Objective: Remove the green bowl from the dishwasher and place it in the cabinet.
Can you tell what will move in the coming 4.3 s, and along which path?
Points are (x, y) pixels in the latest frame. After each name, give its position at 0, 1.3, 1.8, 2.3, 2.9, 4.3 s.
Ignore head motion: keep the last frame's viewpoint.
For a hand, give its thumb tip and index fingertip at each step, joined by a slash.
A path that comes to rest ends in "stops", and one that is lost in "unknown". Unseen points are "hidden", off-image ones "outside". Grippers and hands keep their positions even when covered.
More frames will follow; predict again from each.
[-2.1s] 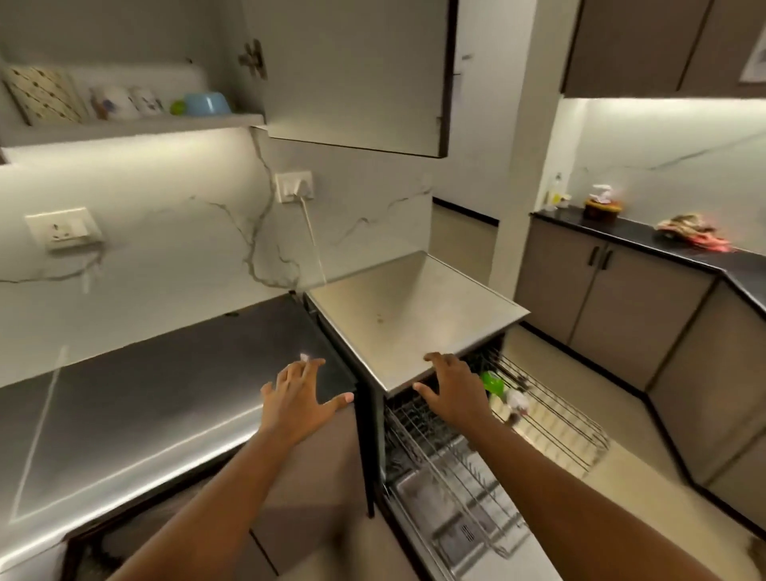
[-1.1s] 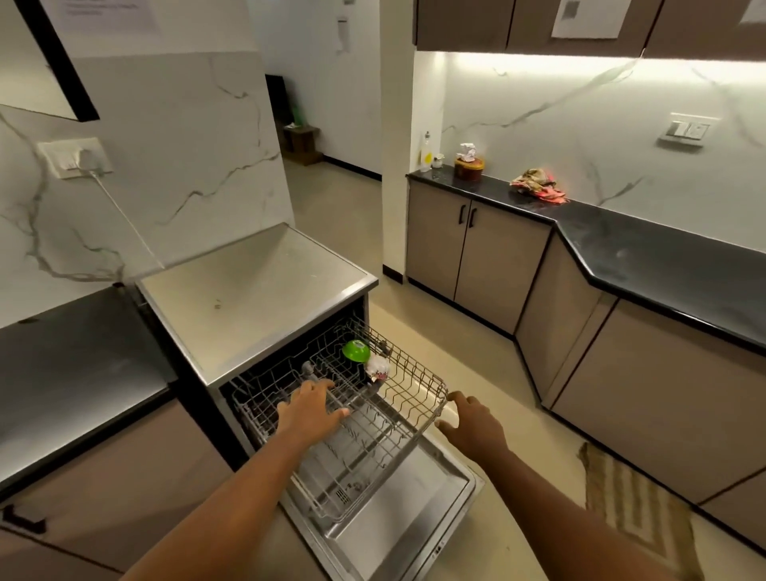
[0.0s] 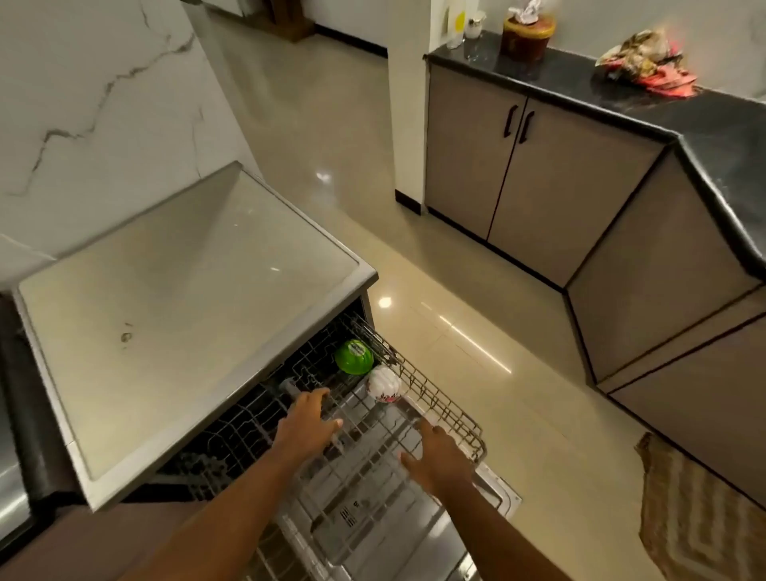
green bowl: (354, 357) (349, 382) (319, 446) (225, 530) outside hidden
white floral bowl: (384, 383) (387, 403) (394, 453) (359, 508) outside hidden
left hand: (345, 419)/(327, 390) (359, 396)/(336, 364) (335, 460)/(304, 426) (239, 570)/(208, 487) outside unknown
right hand: (397, 451)/(416, 421) (377, 421)/(384, 385) (378, 475)/(391, 432) (336, 556)/(351, 480) outside unknown

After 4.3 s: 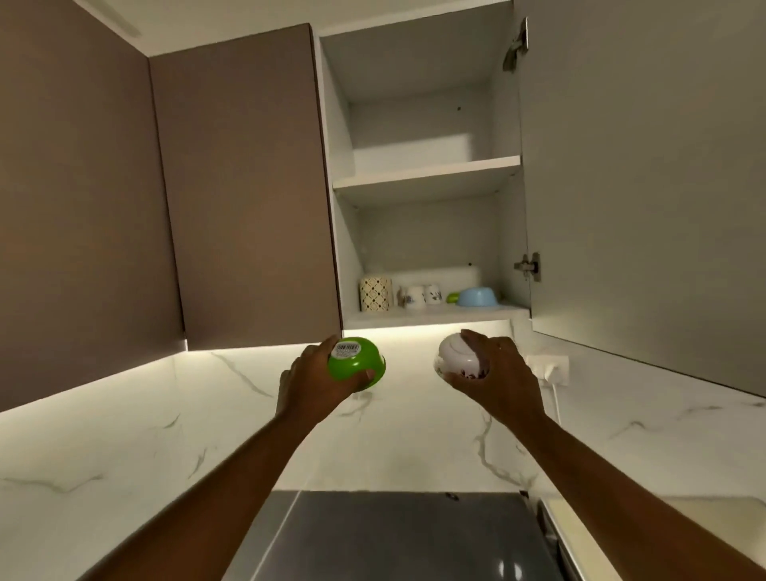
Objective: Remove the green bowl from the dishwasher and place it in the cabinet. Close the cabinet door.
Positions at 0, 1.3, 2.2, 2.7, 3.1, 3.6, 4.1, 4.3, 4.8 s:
green bowl: (357, 362) (421, 303) stops
white floral bowl: (462, 358) (462, 299) stops
brown cabinet door with taped drawing: (646, 180) (646, 180) (646, 180) (646, 180) (646, 180) (646, 180) (646, 180) (646, 180) (647, 118)
left hand: (374, 372)/(340, 337) (434, 300)/(411, 293) (431, 299)/(404, 287) (420, 305)/(395, 291) (408, 321)/(382, 293) (374, 368)/(347, 325) (387, 373)/(354, 320) (417, 380)/(377, 325) (550, 405)/(484, 339)
right hand: (444, 377)/(468, 334) (450, 304)/(465, 287) (451, 305)/(466, 283) (461, 292)/(469, 281) (465, 302)/(474, 285) (459, 358)/(482, 325) (531, 307)/(557, 266) (618, 299)/(632, 243) outside

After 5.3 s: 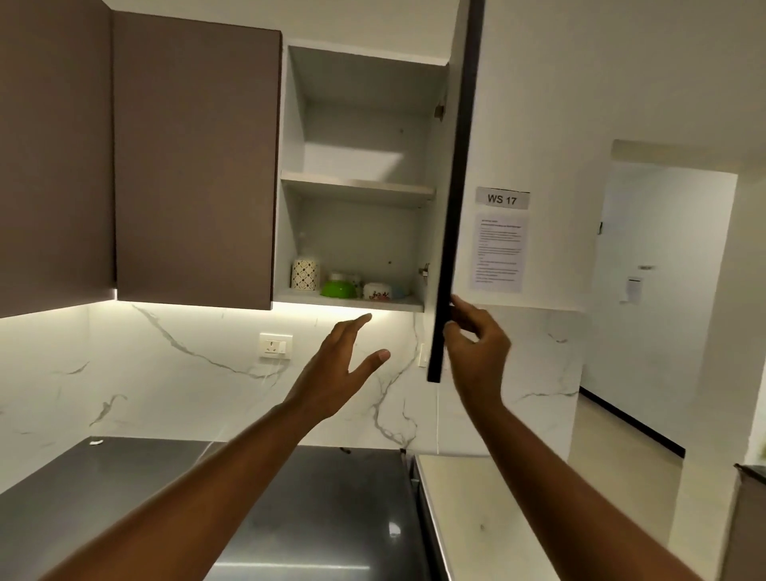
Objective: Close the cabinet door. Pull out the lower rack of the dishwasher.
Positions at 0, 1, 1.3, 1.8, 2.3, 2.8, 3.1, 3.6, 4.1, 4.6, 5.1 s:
brown cabinet door with taped drawing: (452, 186) (376, 186) (376, 196) (378, 204) (375, 209) (363, 289) (363, 289) (363, 289) (363, 289) (363, 289) hidden
left hand: (385, 352)/(370, 315) (268, 333)/(265, 325) (269, 320)/(274, 323) (273, 308)/(283, 312) (273, 308)/(281, 310) (275, 333)/(275, 334) (271, 369)/(269, 369) (265, 474)/(263, 457) (331, 580)/(328, 561) outside outside
right hand: (450, 324)/(457, 297) (296, 356)/(290, 307) (285, 349)/(286, 308) (290, 345)/(288, 307) (288, 346)/(288, 309) (307, 358)/(303, 330) (314, 393)/(315, 368) (327, 488)/(337, 470) outside outside outside

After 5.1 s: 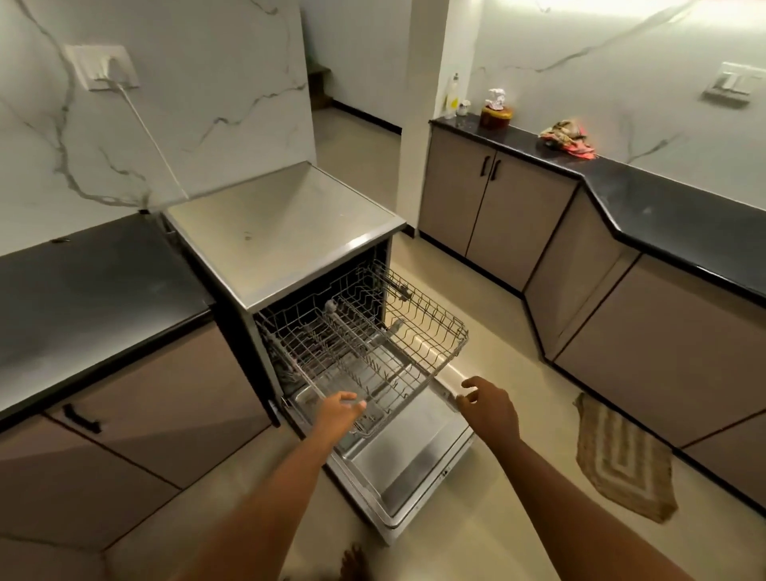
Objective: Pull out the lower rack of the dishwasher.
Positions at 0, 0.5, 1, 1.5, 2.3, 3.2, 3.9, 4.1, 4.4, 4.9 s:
shallow wire dishwasher rack: (361, 341) (361, 341) (361, 341) (375, 335) (339, 305) (335, 301) (324, 300) (325, 298) (328, 291) (328, 291)
left hand: (364, 403)/(358, 399) (398, 396)/(396, 398) (402, 402)/(400, 405) (395, 400)/(396, 397) (343, 354)/(347, 354) (355, 373)/(325, 349) (318, 345)/(298, 319) (319, 345)/(304, 318) (337, 351)/(324, 334) (336, 351)/(324, 339)
right hand: (459, 397)/(460, 384) (459, 392)/(460, 389) (453, 377)/(451, 376) (421, 363)/(429, 373) (387, 331)/(384, 330) (375, 348)/(371, 313) (343, 324)/(341, 289) (346, 324)/(342, 289) (363, 331)/(360, 326) (352, 343)/(338, 328)

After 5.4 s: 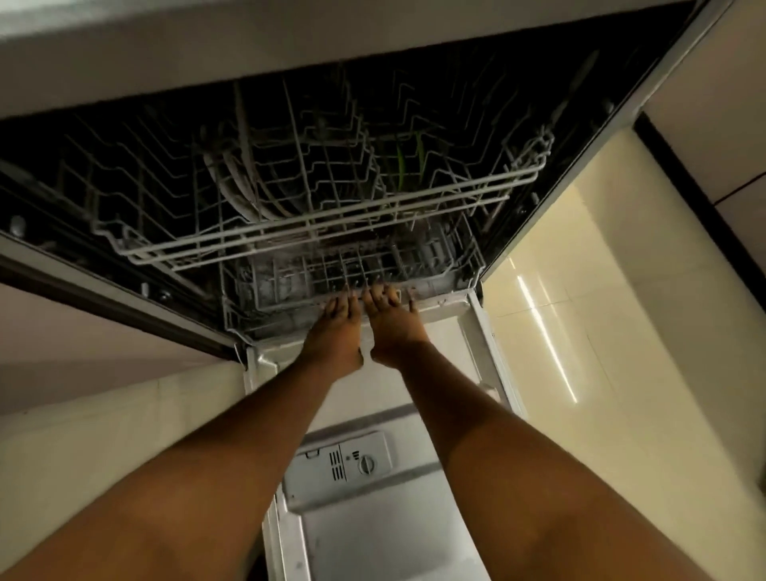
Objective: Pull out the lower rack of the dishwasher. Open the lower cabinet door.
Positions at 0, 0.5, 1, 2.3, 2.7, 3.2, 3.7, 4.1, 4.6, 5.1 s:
wire dishwasher rack with plates: (353, 276) (375, 344) (405, 453) (407, 421) stops
brown cabinet door with black handle: (78, 341) (78, 341) (78, 341) (78, 341) (78, 341) (78, 341) (78, 341) (78, 341) (69, 338) (30, 350)
left hand: (357, 345)/(351, 288) (404, 507)/(386, 429) outside unknown
right hand: (369, 347)/(365, 287) (393, 513)/(401, 424) outside unknown

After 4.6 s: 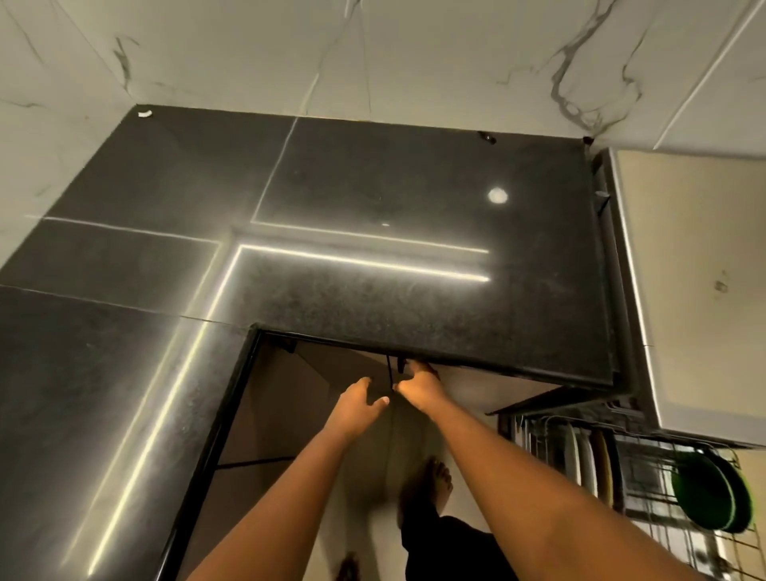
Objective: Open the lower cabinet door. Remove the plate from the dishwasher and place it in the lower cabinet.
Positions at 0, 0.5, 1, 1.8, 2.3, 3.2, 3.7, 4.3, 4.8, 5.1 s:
brown cabinet door with black handle: (473, 389) (473, 399) (487, 445) (548, 470) (559, 483) (571, 491) stops
left hand: (387, 397)/(365, 374) (381, 439)/(362, 394) (440, 566)/(440, 497) outside/(606, 579) outside outside outside outside (623, 547)/(605, 532) (586, 496)/(568, 481)
right hand: (393, 387)/(404, 360) (395, 453)/(415, 418) outside/(471, 532) outside outside outside outside outside outside outside

